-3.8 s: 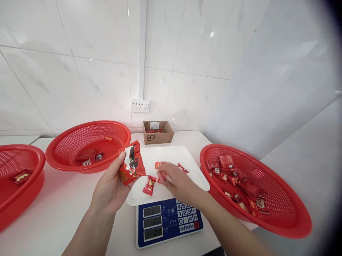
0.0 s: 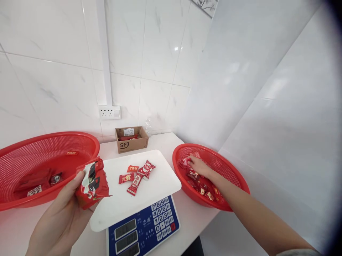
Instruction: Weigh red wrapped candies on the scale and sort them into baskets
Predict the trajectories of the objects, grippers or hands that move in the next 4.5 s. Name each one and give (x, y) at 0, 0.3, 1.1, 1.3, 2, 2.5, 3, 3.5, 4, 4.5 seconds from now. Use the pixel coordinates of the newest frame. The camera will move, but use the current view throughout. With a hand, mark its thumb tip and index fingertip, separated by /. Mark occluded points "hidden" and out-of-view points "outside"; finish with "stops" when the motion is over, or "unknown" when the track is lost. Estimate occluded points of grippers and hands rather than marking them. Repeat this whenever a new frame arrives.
large red snack packet with black and white picture: (93, 183) (93, 184) (95, 183) (96, 183) (91, 182) (88, 184) (88, 184) (92, 184) (86, 185) (46, 195)
pink-red wrapped candy: (193, 156) (196, 159) (203, 166) stops
red candy with white pattern: hidden hidden (191, 171) (193, 170) (147, 187) (148, 185) (154, 179) hidden hidden hidden
left hand: (86, 175)/(88, 159) (85, 178)/(91, 162) (89, 175)/(94, 161) (90, 174)/(94, 160) (85, 173)/(89, 161) (81, 172)/(88, 159) (80, 172)/(87, 157) (86, 173)/(93, 160) (80, 173)/(87, 161) (36, 180)/(48, 171)
right hand: (188, 162)/(185, 162) (201, 158)/(195, 153) (191, 172)/(194, 173) (193, 162)/(196, 165) (153, 177)/(149, 170) (146, 188)/(141, 182) (159, 176)/(152, 177) (163, 172)/(162, 163) (133, 186)/(133, 171) (136, 206)/(135, 189)

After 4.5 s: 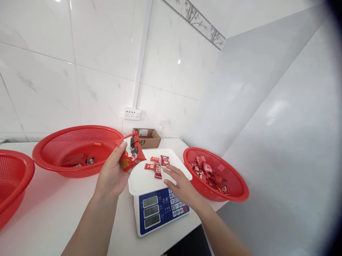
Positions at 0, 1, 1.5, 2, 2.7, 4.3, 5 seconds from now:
red plastic basket: (79, 150) (79, 150) (79, 150) (79, 150) (79, 150) hidden outside
red plastic basket: (12, 181) (12, 181) (12, 181) (12, 181) (12, 181) hidden (52, 148)
left hand: (127, 142)/(133, 138) (171, 255)/(175, 243) unknown
right hand: (166, 179)/(162, 170) (238, 175)/(228, 169) (201, 209)/(193, 202) (191, 200)/(185, 204) (189, 193)/(185, 199) (191, 195)/(188, 201) (190, 196)/(187, 202)

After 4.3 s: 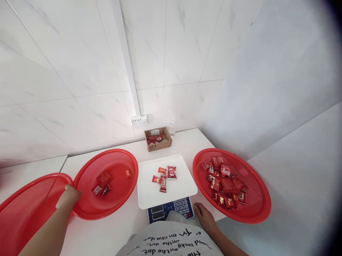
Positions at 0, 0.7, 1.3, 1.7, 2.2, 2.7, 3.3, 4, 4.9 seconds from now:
right hand: (195, 206)/(194, 207) (194, 207)/(192, 208) (205, 182)/(199, 175) (211, 150)/(213, 136) (204, 156)/(205, 142) (202, 161)/(203, 146) (197, 156)/(199, 143) (193, 155)/(196, 144) (180, 190)/(176, 178)

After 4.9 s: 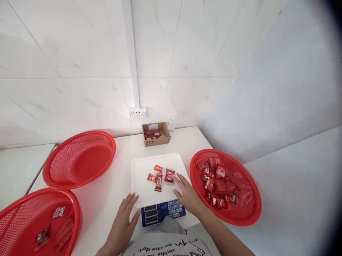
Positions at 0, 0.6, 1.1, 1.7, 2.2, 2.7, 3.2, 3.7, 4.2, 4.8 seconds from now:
red plastic basket: (80, 159) (80, 159) (80, 159) (80, 159) (80, 159) (80, 159) (80, 159) (80, 159) (80, 159) (104, 159)
left hand: (137, 210)/(139, 197) (156, 198)/(157, 192) (173, 205)/(172, 197) (161, 206)/(163, 192) (147, 182)/(151, 178) (155, 180)/(160, 175) (165, 185)/(161, 166) (165, 181)/(168, 170) (107, 168)/(99, 163) (144, 178)/(147, 169)
right hand: (176, 191)/(173, 178) (205, 198)/(199, 192) (199, 193)/(191, 189) (169, 196)/(163, 185) (175, 207)/(171, 199) (169, 185)/(165, 175) (169, 188)/(165, 179) (175, 195)/(171, 188) (176, 195)/(172, 188) (164, 194)/(159, 186)

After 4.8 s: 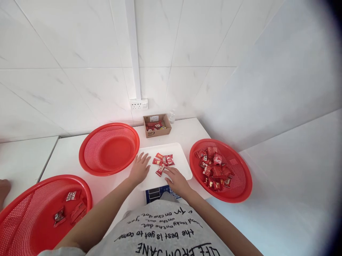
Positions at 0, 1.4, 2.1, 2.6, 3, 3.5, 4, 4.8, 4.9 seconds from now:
small orange-red candy: (159, 156) (159, 156) (159, 156) (159, 156) (163, 158) (158, 161) (153, 173) (168, 167) (169, 167)
red candy with gold print: (157, 161) (155, 175) (126, 154) (109, 142) stops
red candy with round white logo: (169, 160) (169, 160) (169, 160) (169, 158) (169, 160) (168, 162) (167, 167) (183, 163) (184, 161)
long red candy with white label: (161, 169) (169, 172) (152, 168) (104, 164) stops
left hand: (148, 165)/(150, 158) (158, 168)/(156, 173) (146, 164)/(145, 167) (148, 159)/(150, 155) (160, 159)/(164, 157) (160, 159)/(160, 163) (156, 167)/(156, 170) (172, 167)/(169, 175) (173, 166)/(170, 174)
right hand: (167, 178)/(162, 171) (167, 168)/(167, 170) (161, 178)/(158, 175) (172, 164)/(170, 157) (174, 163)/(171, 156) (167, 165)/(166, 159) (166, 167)/(164, 160) (175, 165)/(177, 163) (176, 164)/(178, 163)

